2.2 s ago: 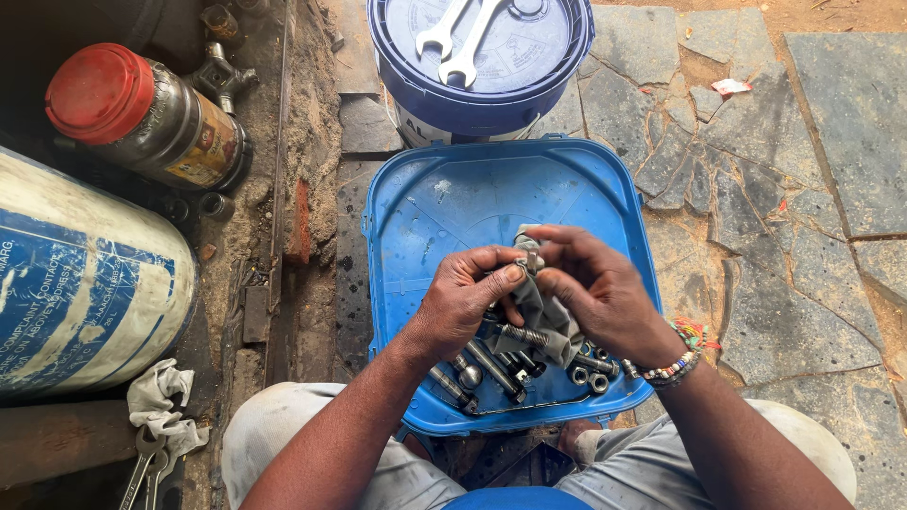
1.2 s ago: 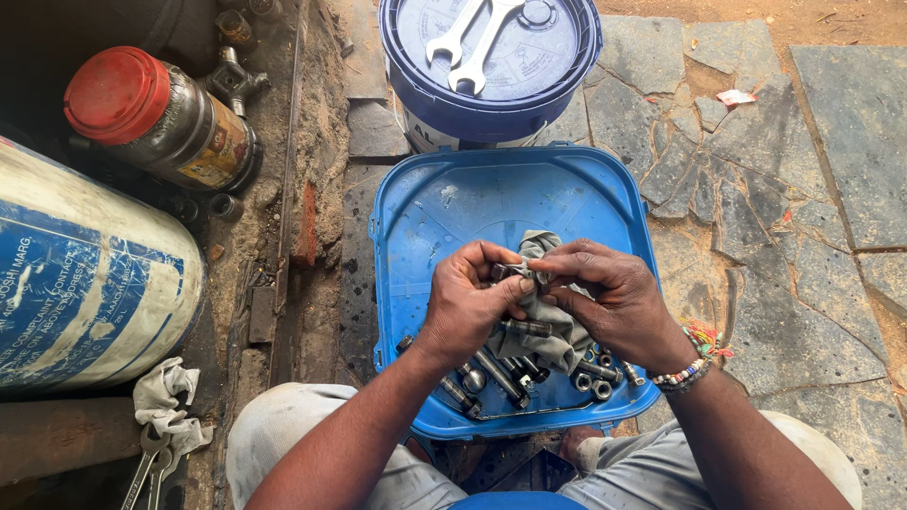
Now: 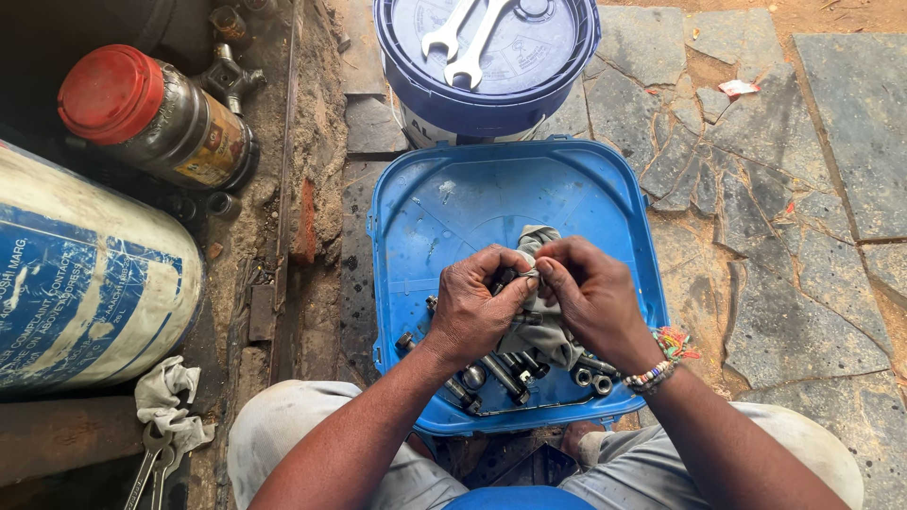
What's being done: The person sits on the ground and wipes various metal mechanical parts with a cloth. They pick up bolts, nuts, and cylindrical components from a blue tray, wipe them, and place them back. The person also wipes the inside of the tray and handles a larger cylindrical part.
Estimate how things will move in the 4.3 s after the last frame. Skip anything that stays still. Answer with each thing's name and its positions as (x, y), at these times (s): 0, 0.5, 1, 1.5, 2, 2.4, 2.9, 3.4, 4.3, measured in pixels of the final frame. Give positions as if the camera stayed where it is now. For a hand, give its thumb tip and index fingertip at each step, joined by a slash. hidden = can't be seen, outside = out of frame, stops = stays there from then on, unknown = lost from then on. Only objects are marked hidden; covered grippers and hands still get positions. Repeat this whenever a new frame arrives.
grey cloth rag: (539, 305) (544, 303) (534, 296) (524, 291) (524, 289) (524, 292) (525, 287) (519, 282) (525, 288)
thin steel hex nut: (524, 275) (528, 277) (568, 256) (531, 281) (530, 283) stops
left hand: (531, 282)/(530, 276) (533, 283)/(530, 277) (467, 223)/(453, 211) (469, 222)/(468, 222) (476, 226)/(475, 226) stops
right hand: (541, 270)/(534, 269) (543, 283)/(533, 292) (568, 271)/(570, 245) (539, 297)/(526, 260) (534, 301)/(526, 267) (537, 299)/(528, 267) (533, 304)/(525, 274) (539, 292)/(531, 289) (544, 299)/(533, 280)

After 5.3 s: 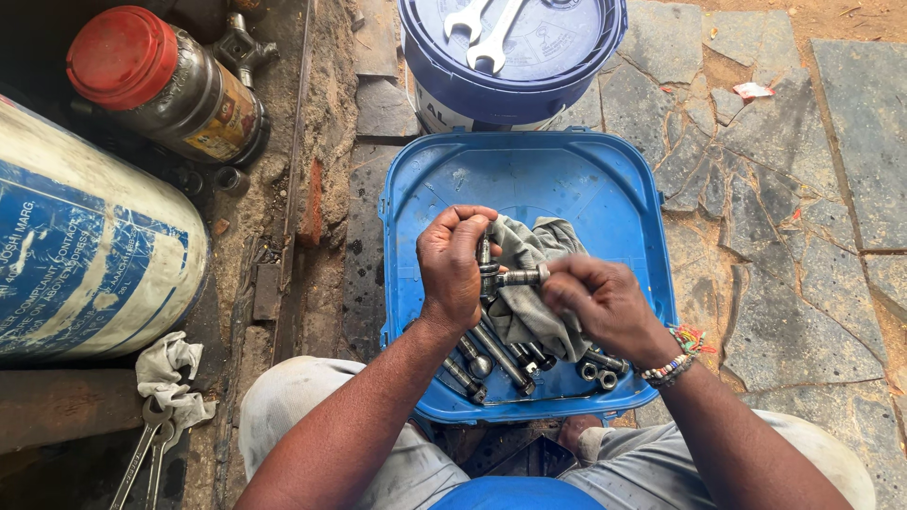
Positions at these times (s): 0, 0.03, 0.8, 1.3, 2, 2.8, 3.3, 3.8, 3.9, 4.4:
right hand: (555, 283)/(543, 279) (557, 277)/(542, 285) (553, 288)/(542, 265) (557, 278)/(550, 278) (546, 291)/(542, 272) (549, 284)/(540, 270) (552, 276)/(539, 280) (551, 274)/(534, 270) (543, 281)/(537, 289) (543, 300)/(538, 276)

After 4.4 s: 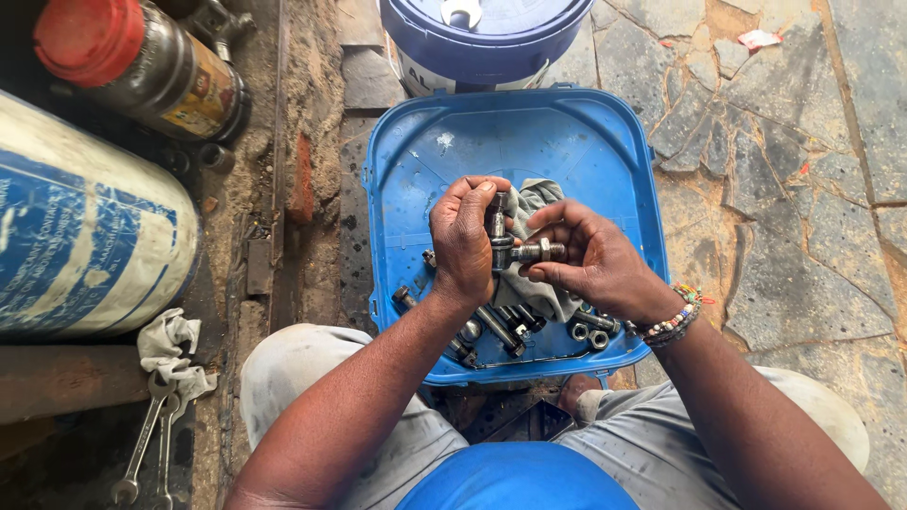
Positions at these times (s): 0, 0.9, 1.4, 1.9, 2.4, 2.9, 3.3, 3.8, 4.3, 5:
grey cloth rag: (539, 252) (563, 280) (549, 277) (537, 212) (511, 263) (525, 255) (542, 240) (531, 240) (539, 235) (547, 236)
metal ball joint with threaded studs: (505, 249) (526, 249) (520, 249) (519, 232) (536, 227) (524, 228) (556, 230) (553, 221) (553, 203) (572, 205)
thin steel hex nut: (544, 251) (561, 253) (552, 249) (543, 228) (571, 213) (548, 231) (570, 198) (563, 208) hidden hidden
left hand: (487, 184)/(505, 189) (522, 187)/(524, 181) (519, 180)/(522, 176) (507, 166)/(511, 162) (496, 204)/(501, 188) (516, 226)/(518, 221) (540, 259)/(542, 229) (535, 227)/(533, 230) (541, 197)/(521, 215) (547, 208)/(554, 217)
right hand: (540, 264)/(534, 240) (589, 235)/(558, 242) (584, 241)/(548, 261) (555, 221)/(527, 224) (557, 211)/(551, 207) (531, 242)/(541, 221) (554, 204)/(546, 210) (541, 215)/(556, 205) (548, 189)/(543, 202) (565, 168)/(556, 188)

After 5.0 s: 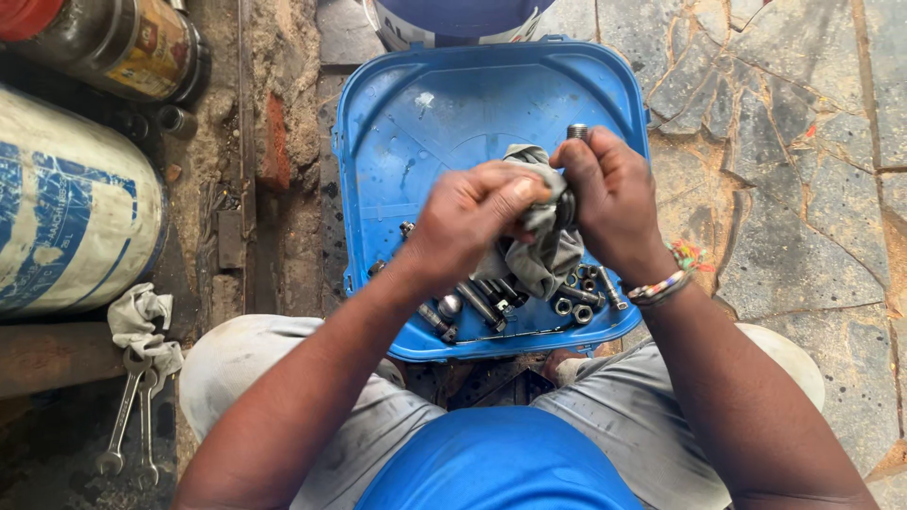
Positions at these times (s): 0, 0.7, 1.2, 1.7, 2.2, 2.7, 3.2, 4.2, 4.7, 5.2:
grey cloth rag: (539, 227) (535, 217) (537, 236) (531, 226) (532, 209) (525, 205) (517, 213) (509, 197) (514, 209) (510, 218)
metal ball joint with threaded studs: (567, 191) (555, 198) (549, 173) (554, 179) (548, 168) (541, 174) (535, 181) (435, 132) (474, 148) (458, 165)
thin steel hex nut: hidden hidden hidden (565, 201) (548, 164) (544, 153) (540, 143) (434, 137) (474, 151) (458, 166)
thick steel hex nut: (561, 306) (561, 306) (561, 306) (561, 306) (561, 306) (561, 306) (561, 306) (548, 221) (541, 178) (512, 195)
left hand: (538, 195)/(547, 204) (540, 239)/(534, 225) (522, 190)/(509, 173) (526, 195)/(509, 183) (543, 235)/(529, 228) (530, 233)/(536, 220) (493, 145)/(482, 125) (467, 132)/(452, 118) (502, 155)/(495, 152) (505, 160)/(502, 154)
right hand: (561, 150)/(551, 171) (538, 169)/(547, 182) (546, 200)/(539, 169) (574, 188)/(566, 175) (556, 180)/(562, 207) (560, 192)/(544, 181) (551, 190)/(553, 159) (569, 295)/(553, 283) (543, 182)/(544, 177) (516, 205)/(518, 184)

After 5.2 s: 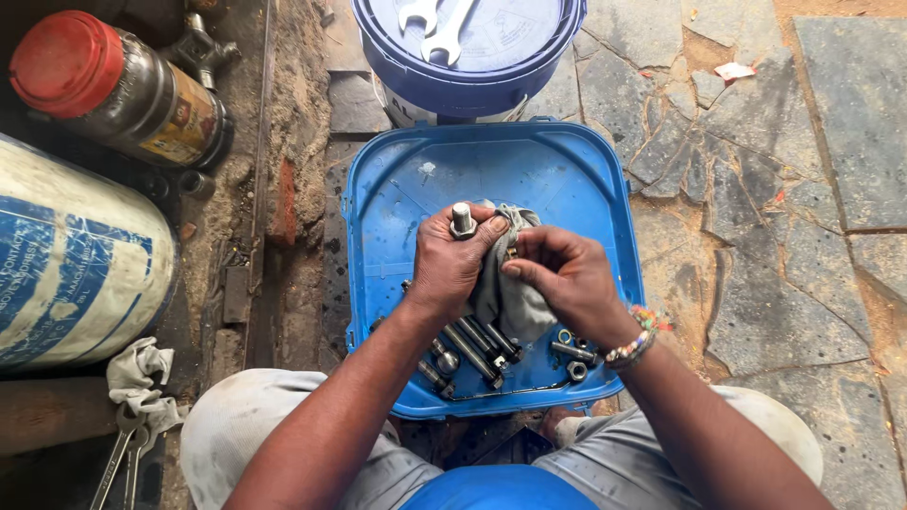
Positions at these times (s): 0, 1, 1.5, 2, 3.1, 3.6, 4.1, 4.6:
grey cloth rag: (510, 276) (516, 273) (525, 285) stops
metal ball joint with threaded studs: (462, 227) (473, 235) (479, 243) (487, 253) (490, 256) stops
thin steel hex nut: (462, 228) (474, 239) (479, 247) hidden (504, 259) (509, 265) (503, 260) (503, 258)
thick steel hex nut: (512, 255) hidden hidden (567, 214) (524, 255) (532, 263) (520, 259) (525, 258)
left hand: (505, 223)/(502, 218) (513, 234)/(509, 232) (522, 239)/(524, 246) (514, 256)/(509, 246) (485, 269)/(488, 258) (494, 266)/(496, 257) (483, 266)/(485, 254) (488, 265)/(487, 254)
right hand: (516, 264)/(517, 245) (524, 264)/(513, 221) (530, 267)/(524, 230) (576, 224)/(565, 204) (541, 265)/(530, 240) (543, 237)/(547, 275) (541, 265)/(527, 242) (543, 256)/(532, 257)

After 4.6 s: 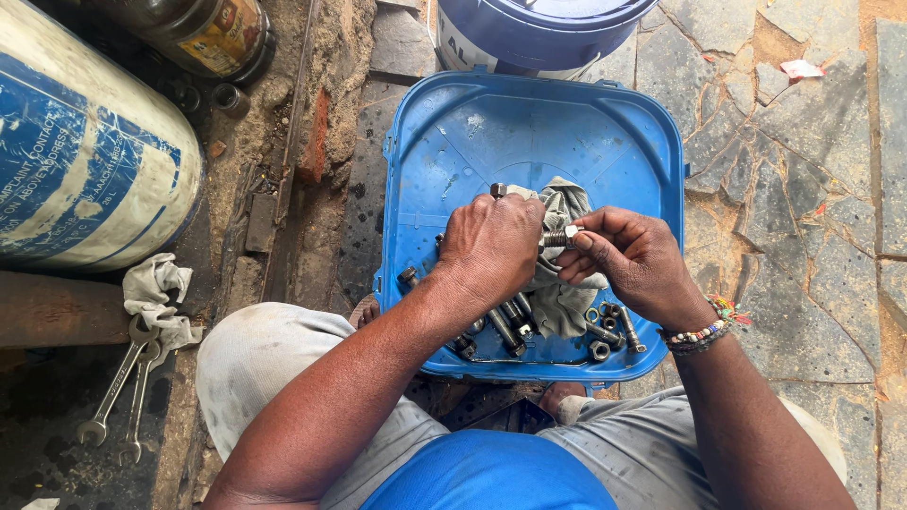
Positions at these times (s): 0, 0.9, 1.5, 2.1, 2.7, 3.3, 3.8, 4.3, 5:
grey cloth rag: (561, 262) (561, 265) (567, 267) (553, 254) (563, 251) (578, 268) (575, 274) (565, 271) (563, 268)
metal ball joint with threaded studs: (533, 232) (534, 219) (556, 242) (511, 179) (482, 181) (473, 188) stops
thin steel hex nut: (540, 233) (543, 229) (552, 243) (508, 176) hidden hidden (501, 188) hidden hidden
thick steel hex nut: (572, 235) (587, 240) hidden hidden (641, 224) (612, 225) (585, 225) (564, 198) (575, 195)
left hand: (522, 238)/(522, 226) (543, 231)/(539, 222) (581, 263)/(577, 215) (535, 194)/(518, 189) (478, 189)/(484, 185) (579, 229)/(578, 196) (583, 231)/(593, 206) (571, 216)/(575, 191) (579, 193)/(569, 213)
right hand: (582, 237)/(568, 236) (610, 205)/(583, 212) (617, 209)/(606, 194) (594, 225)/(586, 211) (617, 219)/(617, 200) (604, 217)/(590, 196) (596, 223)/(592, 185) (576, 235)/(570, 217) (580, 226)/(582, 215)

